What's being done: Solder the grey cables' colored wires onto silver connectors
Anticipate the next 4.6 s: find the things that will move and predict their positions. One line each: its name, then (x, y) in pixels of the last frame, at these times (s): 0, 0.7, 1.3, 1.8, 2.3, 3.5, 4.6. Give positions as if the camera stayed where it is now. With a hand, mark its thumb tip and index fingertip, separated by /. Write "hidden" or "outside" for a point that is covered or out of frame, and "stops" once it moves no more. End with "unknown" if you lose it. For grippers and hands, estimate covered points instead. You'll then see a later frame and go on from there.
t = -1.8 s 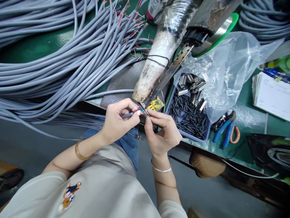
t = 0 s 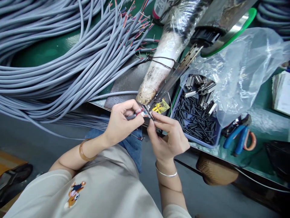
grey cable with silver connector: (146, 112) (145, 113) (144, 123) (147, 125) (144, 125) (141, 118) (146, 110)
thin silver solder wire: (170, 102) (167, 104) (171, 107) (179, 110) (169, 109) hidden (169, 102)
left hand: (145, 116)/(137, 117) (144, 117)/(137, 119) (141, 127)/(139, 132) (142, 130)/(142, 128) (142, 131)/(139, 120) (144, 126)/(139, 125) (141, 115)/(142, 117)
right hand: (148, 120)/(150, 125) (151, 125)/(152, 125) (147, 130)/(146, 131) (177, 140)/(177, 137) (160, 133)/(164, 129) unknown

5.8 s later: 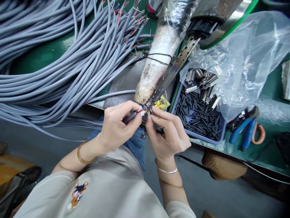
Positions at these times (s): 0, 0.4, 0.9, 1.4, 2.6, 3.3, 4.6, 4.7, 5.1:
grey cable with silver connector: (145, 109) (143, 112) (145, 133) (140, 130) (141, 119) (145, 111) (146, 119) (143, 120) (143, 114)
thin silver solder wire: (166, 99) (166, 100) (164, 109) (178, 115) (170, 102) (165, 101) (168, 93) (165, 94) (164, 104)
left hand: (141, 112)/(142, 115) (141, 116)/(138, 118) (144, 139)/(141, 132) (140, 139)/(133, 134) (143, 130)/(133, 124) (143, 118)/(138, 117) (143, 128)/(139, 126) (142, 127)/(138, 125) (145, 120)/(135, 118)
right hand: (148, 117)/(148, 119) (147, 122)/(148, 126) (149, 131)/(153, 134) (179, 142)/(186, 136) (151, 128)/(152, 132) (149, 123)/(151, 126) (147, 126)/(143, 127) (150, 127)/(146, 128) (153, 126)/(156, 127)

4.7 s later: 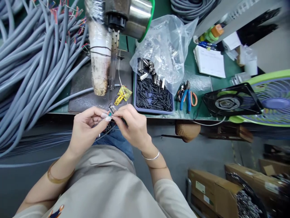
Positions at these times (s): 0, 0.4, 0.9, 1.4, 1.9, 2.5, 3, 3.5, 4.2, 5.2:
grey cable with silver connector: (111, 111) (109, 106) (110, 101) (109, 104) (109, 108) (110, 102) (110, 105) (110, 112) (128, 145) (114, 113)
thin silver solder wire: (121, 84) (123, 93) (123, 90) (123, 90) (124, 88) (124, 85) (123, 90) (125, 100) (143, 71) (125, 96)
small black heat-shrink sleeve: hidden hidden hidden hidden hidden hidden hidden hidden (149, 95) (118, 119)
left hand: (112, 118)/(108, 118) (112, 111)/(103, 112) (111, 105)/(103, 108) (113, 107)/(103, 109) (110, 112)/(103, 113) (109, 106)/(103, 107) (112, 109)/(105, 111) (105, 122)/(109, 120) (123, 143)/(122, 146) (115, 119)/(111, 118)
right hand: (117, 115)/(115, 118) (121, 114)/(122, 114) (117, 110)/(118, 112) (115, 111)/(116, 116) unknown

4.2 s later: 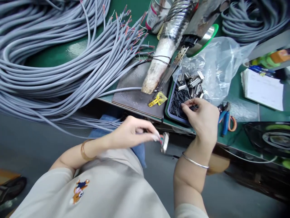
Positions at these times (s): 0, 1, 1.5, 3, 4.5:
grey cable with silver connector: (163, 142) (152, 111) (150, 110) (149, 113) (150, 101)
thin silver solder wire: (184, 82) (167, 99) (166, 99) (161, 100) (163, 94)
small black heat-shrink sleeve: (183, 105) (153, 117) (152, 116) (150, 123) hidden
left hand: (159, 138)/(156, 141) (153, 116)/(147, 115) (151, 116)/(146, 115) (151, 123)/(149, 124) (152, 104)/(143, 105)
right hand: (181, 103)/(185, 105) (158, 116)/(155, 118) (158, 116)/(155, 120) (152, 117)/(150, 109) (155, 109)/(157, 112)

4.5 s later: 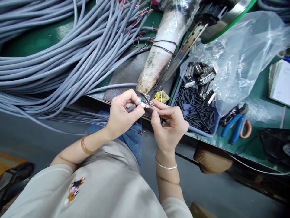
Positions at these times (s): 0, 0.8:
right hand: (151, 112)/(153, 115) (149, 108)/(150, 110)

